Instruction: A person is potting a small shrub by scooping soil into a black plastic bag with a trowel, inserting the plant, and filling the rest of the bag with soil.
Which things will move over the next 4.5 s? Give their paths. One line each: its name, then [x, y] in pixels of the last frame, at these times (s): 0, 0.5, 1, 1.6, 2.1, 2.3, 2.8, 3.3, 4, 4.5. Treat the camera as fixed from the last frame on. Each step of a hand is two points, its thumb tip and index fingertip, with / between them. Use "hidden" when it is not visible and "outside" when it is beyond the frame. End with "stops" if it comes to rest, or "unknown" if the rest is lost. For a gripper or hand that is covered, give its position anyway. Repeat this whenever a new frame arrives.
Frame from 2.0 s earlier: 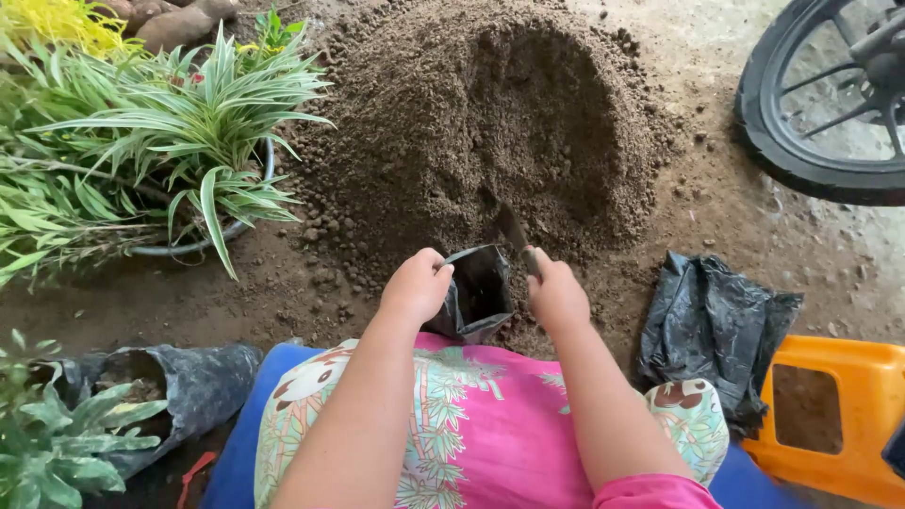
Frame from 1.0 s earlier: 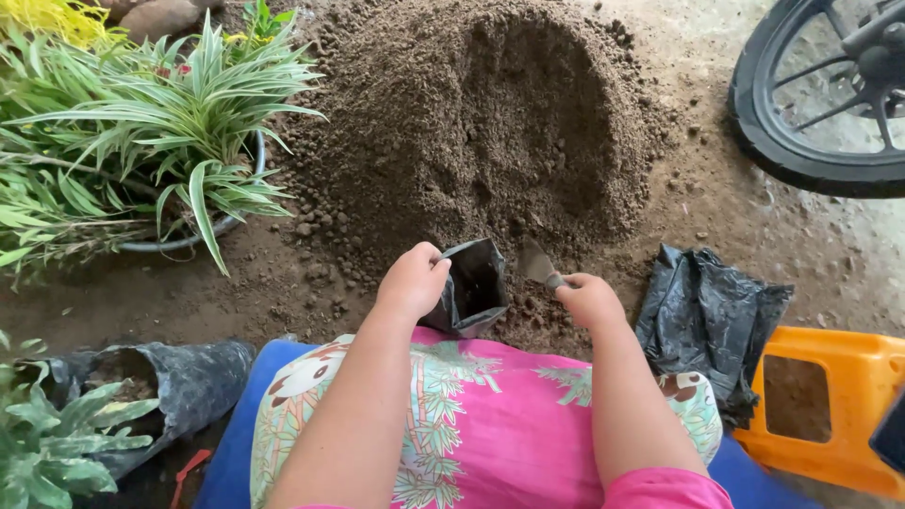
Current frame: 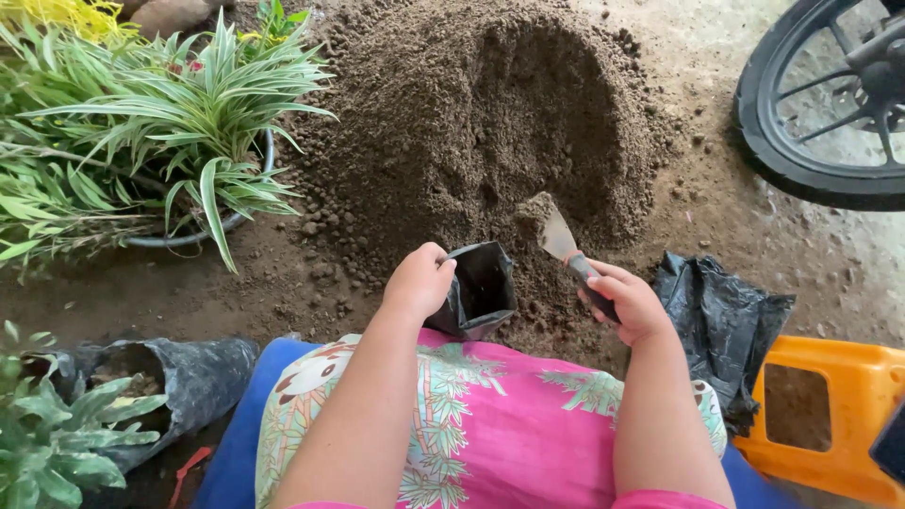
metal trowel with dark handle: [573, 257] [566, 205] [511, 143] [528, 253] [550, 283] [548, 284] [566, 277] [543, 283] [555, 285] [553, 289]
open black plastic planting bag: [477, 290] [476, 288] [475, 287] [479, 291] [477, 292] [477, 291] [475, 291] [476, 295] [480, 291] [499, 304]
left hand: [452, 263]/[448, 267] [451, 261]/[448, 265] [450, 258]/[448, 262] [452, 265]/[447, 266] [453, 264]/[448, 267] [453, 264]/[449, 266] [451, 262]/[447, 264] [448, 262]/[446, 265] [460, 264]/[444, 247] [500, 261]/[501, 256]
right hand: [589, 283]/[584, 261] [572, 253]/[575, 220] [531, 184]/[513, 149] [550, 284]/[544, 251] [561, 290]/[561, 289] [561, 290]/[558, 299] [583, 285]/[575, 296] [573, 311]/[566, 286] [566, 296]/[568, 296] [562, 301]/[562, 299]

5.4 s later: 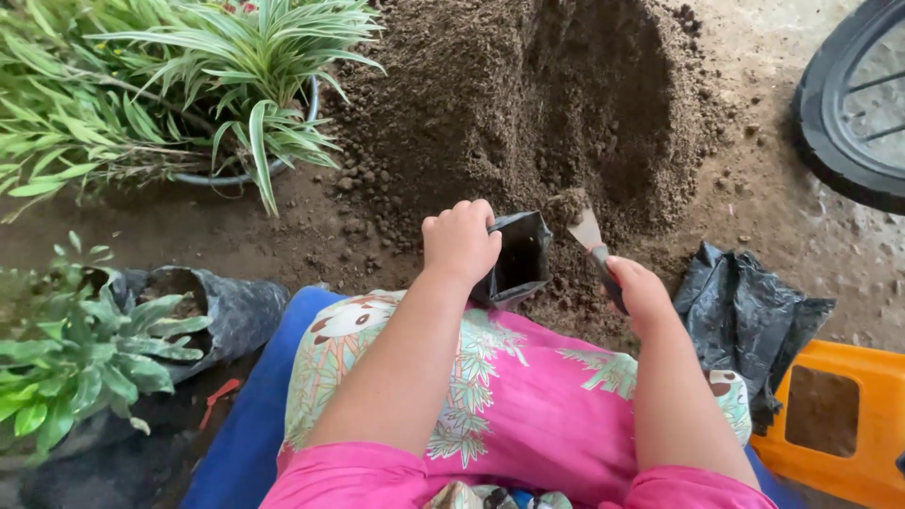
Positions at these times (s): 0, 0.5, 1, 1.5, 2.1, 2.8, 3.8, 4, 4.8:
metal trowel with dark handle: [597, 250] [577, 268] [612, 244] [572, 266] [573, 260] [601, 255] [581, 253] [578, 264] [571, 256]
open black plastic planting bag: [513, 260] [511, 270] [522, 263] [534, 258] [523, 262] [523, 265] [539, 254] [539, 254] [525, 261]
left hand: [495, 236]/[487, 232] [489, 238]/[486, 234] [497, 238]/[498, 229] [507, 245]/[516, 238] [496, 238]/[499, 231] [492, 232]/[499, 235] [538, 252]/[525, 188] [532, 256]/[517, 194] [505, 247]/[494, 216]
right hand: [610, 261]/[608, 259] [597, 290]/[598, 282] [618, 266]/[622, 263] [573, 281]/[583, 279] [575, 270]/[580, 269] [610, 284]/[613, 264] [576, 275]/[591, 261] [579, 281]/[590, 273] [581, 267]/[582, 266]

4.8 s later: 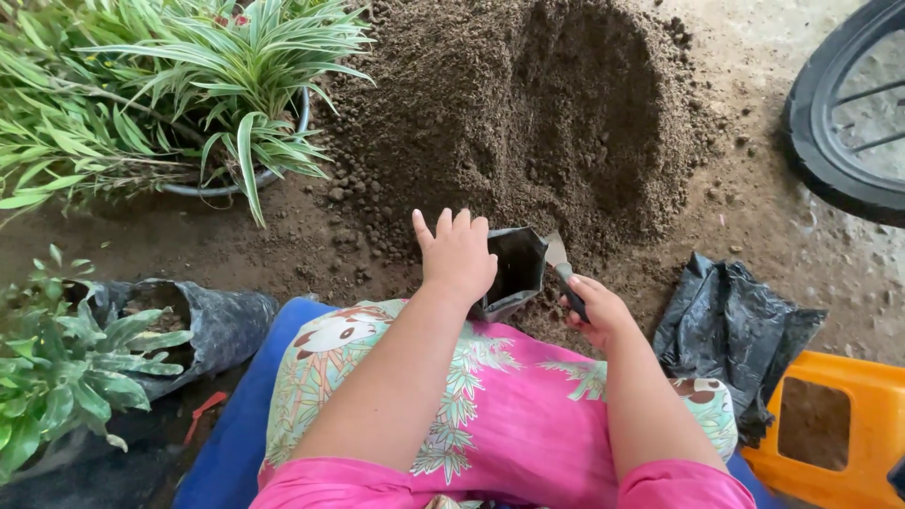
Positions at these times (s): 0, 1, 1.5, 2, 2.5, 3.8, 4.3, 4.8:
metal trowel with dark handle: [561, 266] [581, 259] [564, 236] [559, 263] [559, 266] hidden [551, 272] [559, 279]
open black plastic planting bag: [511, 271] [512, 273] [518, 263] [491, 249] stops
left hand: [492, 258]/[481, 226] [478, 243]/[486, 241] [490, 246]/[494, 244] [505, 251]/[506, 247] [533, 312]/[539, 323] [538, 341]/[555, 328] [541, 339]/[544, 352] [556, 340]/[563, 344]
right hand: [571, 277]/[573, 275] [604, 293]/[608, 261] [567, 259]/[579, 241] [550, 276]/[562, 259] [547, 276]/[559, 261] [592, 339]/[560, 246] [609, 231]/[610, 210] [556, 293]/[565, 287]

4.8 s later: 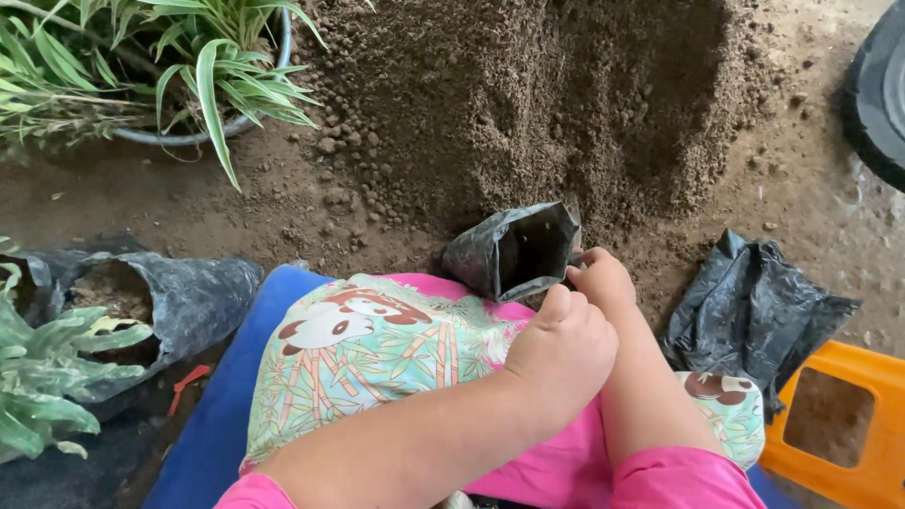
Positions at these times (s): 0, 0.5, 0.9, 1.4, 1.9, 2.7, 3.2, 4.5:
metal trowel with dark handle: [577, 257] [577, 257] [590, 232] [576, 234] [575, 229] [629, 230] [630, 231] [576, 208]
open black plastic planting bag: [515, 252] [515, 252] [515, 252] [515, 252] [515, 252] [533, 259] [546, 296] [562, 283]
left hand: [577, 338]/[583, 341] [569, 339]/[577, 344] [533, 250]/[534, 246] [527, 262]/[531, 203] [551, 269]/[545, 205] [501, 213]/[501, 216] [511, 238]/[500, 217] [506, 264]/[482, 274]
right hand: [572, 272]/[582, 264] [574, 270]/[586, 266] [593, 251]/[608, 242] [568, 252]/[584, 237] [572, 251]/[583, 231] [629, 266]/[647, 224] [621, 267]/[643, 240] [584, 242]/[586, 216]

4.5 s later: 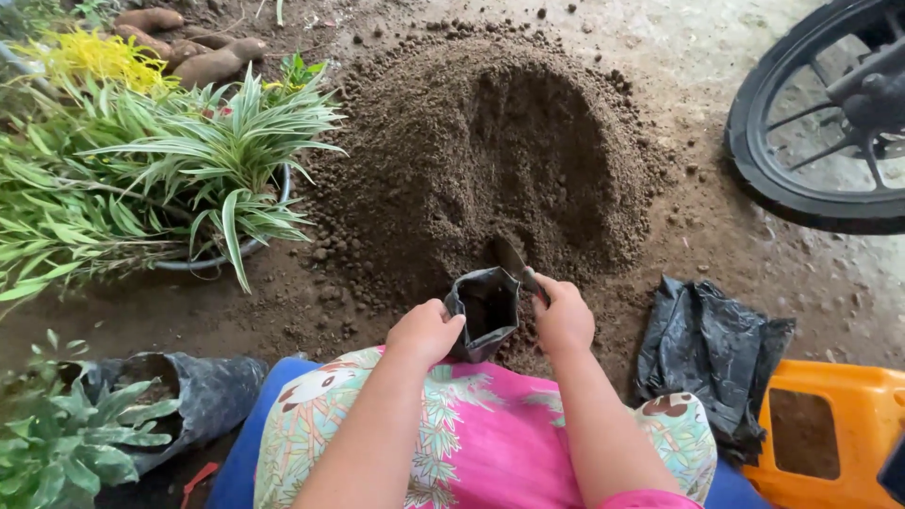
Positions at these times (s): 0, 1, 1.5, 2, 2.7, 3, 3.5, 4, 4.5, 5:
metal trowel with dark handle: [522, 271] [526, 297] [539, 283] [561, 282] [559, 277] [531, 292] [550, 279] [553, 286] [500, 172] [508, 222]
left hand: [464, 319]/[450, 332] [463, 315]/[451, 323] [463, 309]/[455, 317] [459, 305]/[456, 310] [461, 303]/[460, 313] [463, 301]/[462, 311] [460, 300]/[459, 307] [460, 300]/[459, 306] [464, 298]/[462, 308] [465, 301]/[465, 312]
right hand: [537, 299]/[535, 278] [526, 311]/[537, 301] [545, 298]/[551, 287] [583, 314]/[582, 288] [555, 298]/[568, 284] [535, 307]/[542, 296] [559, 299]/[563, 281] [576, 321]/[580, 286] [521, 206]/[512, 181] [539, 250]/[518, 228]

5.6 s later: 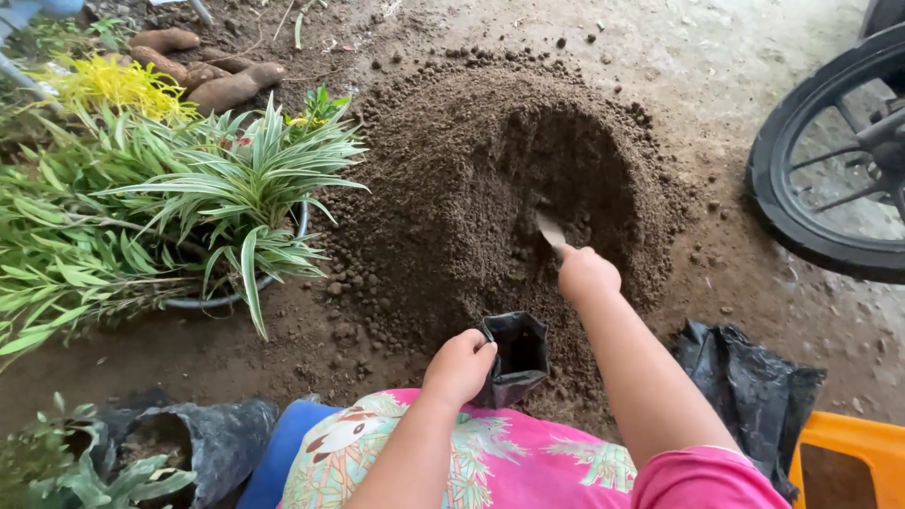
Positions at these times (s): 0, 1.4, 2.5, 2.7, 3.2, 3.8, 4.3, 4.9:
metal trowel with dark handle: [557, 243] [571, 346] [571, 307] [545, 306] [540, 310] [602, 325] [561, 345] [575, 344]
right hand: [569, 272]/[561, 250] [581, 358]/[579, 351] [545, 344]/[561, 352] [531, 352]/[544, 352] [536, 361]/[540, 351] [602, 346]/[612, 344] [567, 358]/[568, 356] [583, 355]/[585, 364]

